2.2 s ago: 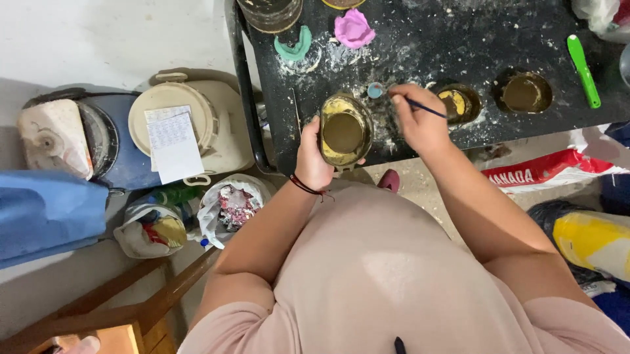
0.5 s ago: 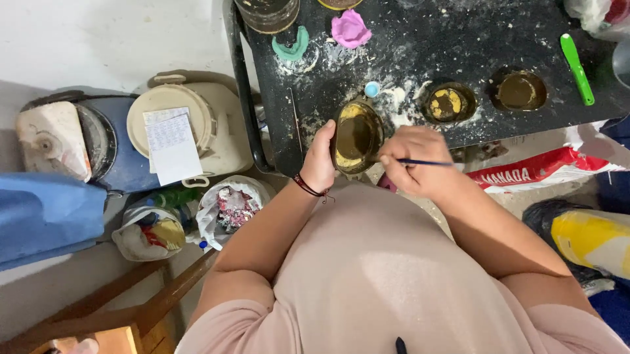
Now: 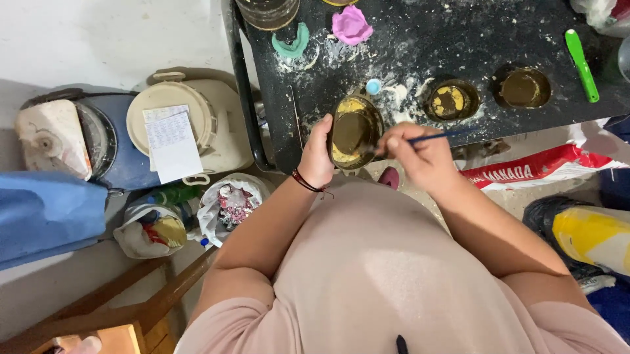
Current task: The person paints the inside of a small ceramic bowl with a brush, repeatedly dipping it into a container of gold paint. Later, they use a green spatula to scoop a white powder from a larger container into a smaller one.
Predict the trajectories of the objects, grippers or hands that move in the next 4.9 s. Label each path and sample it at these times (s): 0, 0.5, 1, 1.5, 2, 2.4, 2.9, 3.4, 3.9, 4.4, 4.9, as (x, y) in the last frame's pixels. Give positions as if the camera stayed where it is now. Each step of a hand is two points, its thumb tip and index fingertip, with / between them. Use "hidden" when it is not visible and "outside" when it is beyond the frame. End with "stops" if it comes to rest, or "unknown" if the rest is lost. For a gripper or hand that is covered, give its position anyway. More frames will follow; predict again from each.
large brass flask with yellow plaster ring: (354, 132) (355, 130) (357, 132) (356, 132) (339, 133) (341, 124) (351, 124) (350, 126) (350, 125) (341, 115) (341, 113)
blue-handled paintbrush: (418, 140) (407, 153) (407, 150) (438, 138) (407, 100) (450, 109) (393, 154) (396, 145) (448, 116) (409, 93) (412, 122)
left hand: (324, 116)/(345, 117) (328, 115)/(345, 114) (329, 120)/(347, 116) (328, 118)/(343, 113) (317, 120)/(337, 124) (313, 106)/(348, 112) (328, 104)/(353, 112) (330, 105)/(358, 123) (330, 105)/(356, 125) (328, 127)/(331, 92) (349, 142)/(323, 90)
right hand: (387, 142)/(383, 152) (380, 146)/(375, 155) (377, 148)/(375, 162) (412, 126)/(399, 124) (389, 92)/(386, 90) (416, 102)/(402, 108) (360, 155)/(358, 161) (367, 147)/(363, 151) (404, 121)/(401, 129) (391, 88)/(388, 87) (382, 113)/(377, 113)

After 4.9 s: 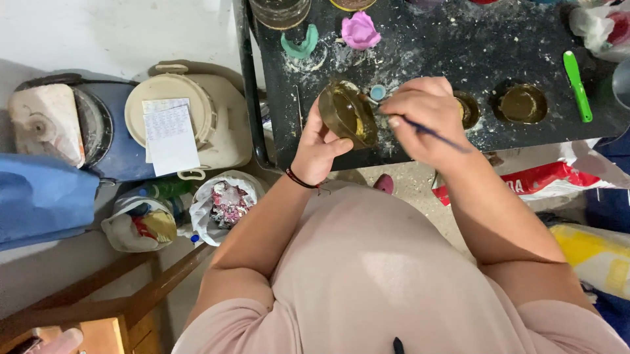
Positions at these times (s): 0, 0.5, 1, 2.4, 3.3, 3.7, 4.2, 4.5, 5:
blue-handled paintbrush: (418, 127) (413, 126) (420, 122) (406, 79) (421, 99) (412, 111) (420, 121) (420, 130) (421, 126)
left hand: (353, 144)/(331, 90) (361, 147)/(335, 83) (366, 144)/(336, 83) (322, 131)/(350, 110) (340, 125)/(344, 93) (347, 130)/(346, 92) (350, 134)/(339, 84) (355, 138)/(339, 80) (359, 145)/(336, 78)
right hand: (389, 117)/(384, 116) (388, 116)/(386, 127) (391, 116)/(388, 124) (394, 90)/(389, 70) (392, 89)/(384, 91) (385, 109)/(386, 118) (393, 120)/(392, 128) (394, 124)/(394, 134) (394, 122)/(391, 127)

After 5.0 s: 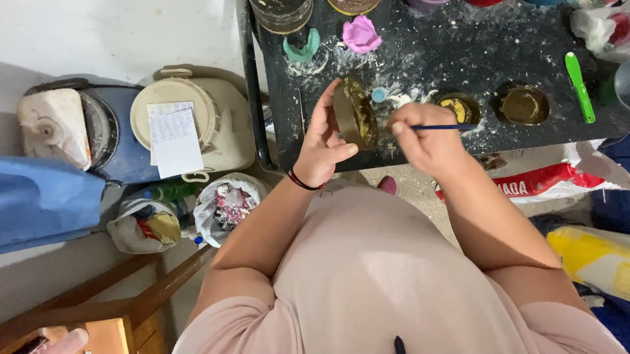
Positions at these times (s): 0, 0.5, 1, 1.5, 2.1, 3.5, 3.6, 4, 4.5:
large brass flask with yellow plaster ring: (354, 115) (353, 117) (362, 123) (354, 145) (347, 120) (352, 125) (351, 125) (351, 121) (356, 124)
blue-handled paintbrush: (421, 128) (426, 118) (400, 110) (384, 128) (411, 96) (424, 109) (440, 111) (424, 122) (412, 135)
left hand: (360, 146)/(337, 81) (362, 156)/(336, 86) (374, 160)/(341, 88) (336, 120)/(358, 117) (320, 112)/(344, 98) (326, 119)/(340, 112) (326, 119)/(339, 112) (339, 114)/(345, 95) (351, 127)/(347, 96)
right hand: (394, 124)/(392, 129) (402, 111)/(394, 116) (365, 160)/(385, 105) (367, 172)/(362, 131) (398, 94)/(393, 94) (391, 103)/(387, 111) (401, 104)/(390, 113) (393, 118)/(388, 125) (381, 132)/(382, 137)

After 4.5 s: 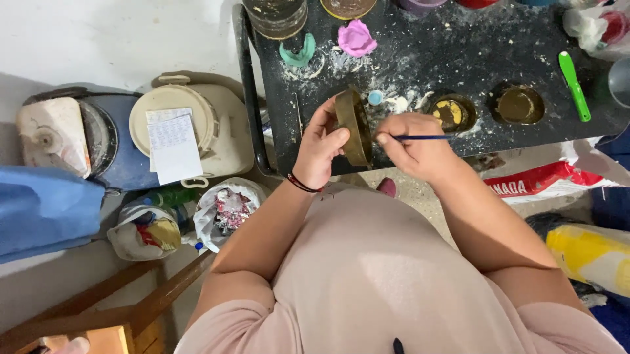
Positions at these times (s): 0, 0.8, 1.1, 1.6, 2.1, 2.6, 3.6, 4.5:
large brass flask with yellow plaster ring: (353, 128) (412, 125) (476, 113) (507, 45) (572, 35) stops
blue-handled paintbrush: (408, 138) (431, 122) (441, 120) (492, 55) (505, 74) (441, 136) outside outside
small light-blue cap: (375, 97) (375, 97) (375, 97) (375, 97) (372, 97) (339, 130) outside hidden
left hand: (348, 131)/(344, 100) (381, 151)/(364, 94) (413, 155)/(402, 106) (394, 138)/(380, 109) (374, 105)/(364, 91) (339, 139)/(338, 122) outside outside
right hand: (378, 135)/(379, 139) (394, 159)/(410, 112) (412, 164)/(430, 116) (477, 90)/(483, 51) (468, 96)/(491, 67) (428, 128)/(416, 115) outside outside

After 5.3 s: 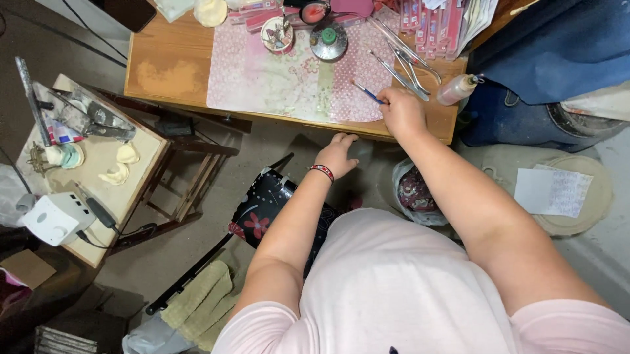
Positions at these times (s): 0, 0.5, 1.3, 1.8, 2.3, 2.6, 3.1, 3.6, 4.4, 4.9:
wooden desk drawer: (346, 134) (346, 152) (392, 141) outside stops
left hand: (357, 162)/(356, 138) (349, 195)/(349, 177) (369, 168)/(362, 143) (509, 345)/(522, 311) outside outside outside outside outside outside
right hand: (381, 107)/(380, 98) (357, 141)/(353, 135) (481, 197)/(479, 194) outside outside outside outside outside outside outside

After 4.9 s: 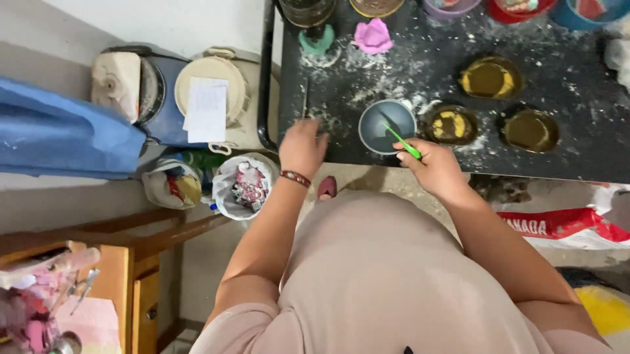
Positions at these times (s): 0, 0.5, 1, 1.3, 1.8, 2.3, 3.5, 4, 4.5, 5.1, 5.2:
green spatula: (399, 138) (363, 94) (448, 141) (453, 143) (483, 151) (599, 68) (485, 107) (485, 115) (504, 104) (473, 121) (471, 111)
gray-blue mixing cup: (386, 127) (373, 112) (379, 116) (379, 116) (379, 116) (379, 116) (393, 108) (419, 108) stops
thin metal wax knife: (305, 103) (320, 89) (423, 66) (414, 71) (420, 55) hidden (598, 118) stops
small brass flask with yellow plaster patches: (450, 125) (450, 125) (450, 125) (450, 125) (450, 125) (450, 125) (457, 126) (477, 132) (472, 130) stops
tall dark powder canister with cream rim: (307, 10) (307, 10) (307, 10) (307, 10) (307, 10) (307, 10) (307, 10) (307, 10) (307, 10) outside outside
left hand: (325, 136)/(319, 122) (309, 112)/(308, 100) (406, 70)/(405, 70) (391, 78)/(394, 70) (385, 68)/(387, 64) (469, 132)/(479, 110) (373, 117)/(370, 92) (400, 115)/(398, 86) outside outside (250, 19)/(238, 9)
right hand: (403, 156)/(400, 146) (388, 141)/(393, 119) (442, 194)/(456, 181) (446, 194)/(456, 181) (437, 170)/(433, 183) (500, 109)/(505, 113) (453, 152)/(476, 126) (471, 157)/(493, 128) (505, 158)/(521, 147) (491, 176)/(511, 162) (496, 169)/(516, 169)

